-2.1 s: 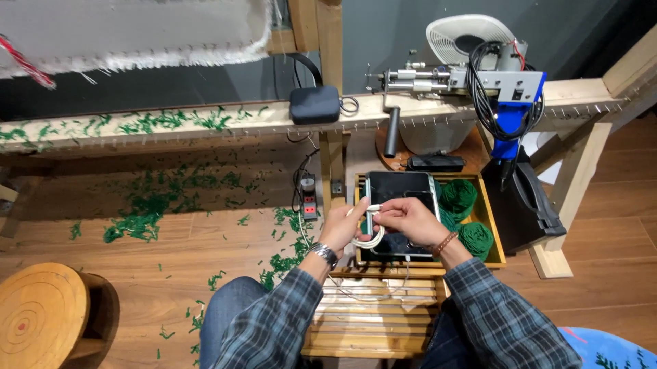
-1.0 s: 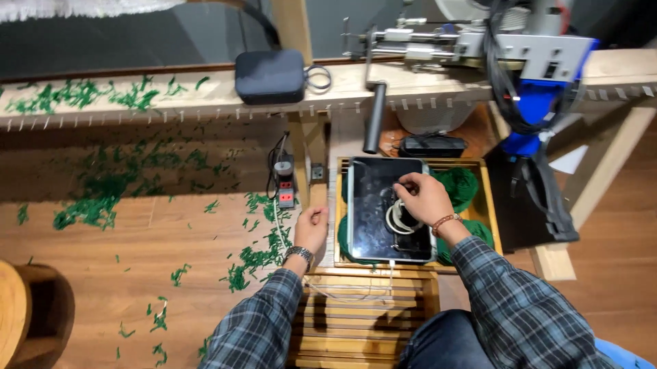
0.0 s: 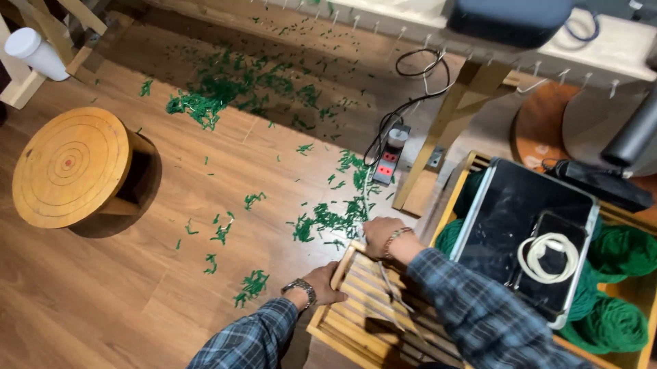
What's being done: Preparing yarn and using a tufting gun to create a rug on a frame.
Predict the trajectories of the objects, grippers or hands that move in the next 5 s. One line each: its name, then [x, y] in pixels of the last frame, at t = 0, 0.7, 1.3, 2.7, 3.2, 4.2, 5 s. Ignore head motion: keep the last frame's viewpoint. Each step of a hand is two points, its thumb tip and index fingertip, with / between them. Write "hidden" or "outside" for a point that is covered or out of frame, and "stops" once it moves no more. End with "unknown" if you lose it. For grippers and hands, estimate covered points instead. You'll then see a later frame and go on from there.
empty slatted wooden crate: [385, 316] [310, 330] [23, 238] hidden hidden outside outside
long white charging cable: [381, 266] [418, 242] [326, 294] hidden hidden hidden hidden
left hand: [349, 297]/[342, 263] [265, 265]/[267, 241] [61, 208]/outside unknown
right hand: [369, 250]/[370, 238] [425, 239]/[422, 229] [347, 166]/[361, 171] outside outside outside outside

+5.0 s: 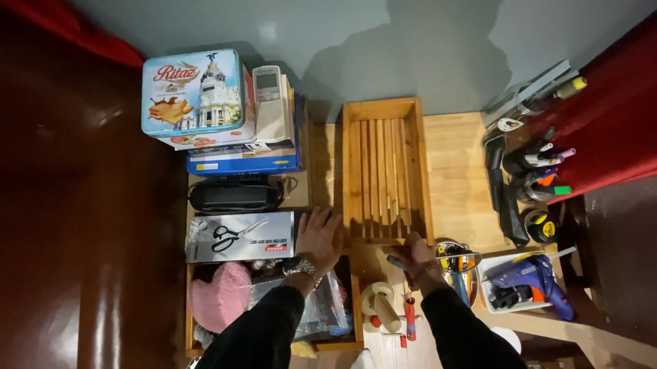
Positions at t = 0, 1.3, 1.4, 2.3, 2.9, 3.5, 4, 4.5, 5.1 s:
empty slatted wooden crate: [385, 172] [357, 202] [357, 202] hidden hidden hidden hidden hidden hidden
left hand: [341, 233]/[341, 215] [445, 343]/[451, 314] outside outside outside outside outside outside outside
right hand: [403, 234]/[415, 239] [524, 346]/[526, 346] outside outside outside outside outside outside outside

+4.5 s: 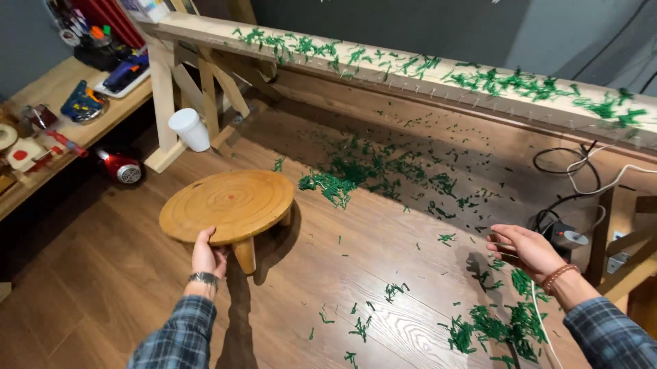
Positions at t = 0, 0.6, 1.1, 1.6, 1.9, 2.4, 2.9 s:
round wooden stool: [228, 205] [396, 245] outside outside outside outside outside
left hand: [214, 227]/[215, 224] [377, 218]/[371, 215] outside outside outside outside outside
right hand: [496, 226]/[490, 230] outside outside outside outside outside outside

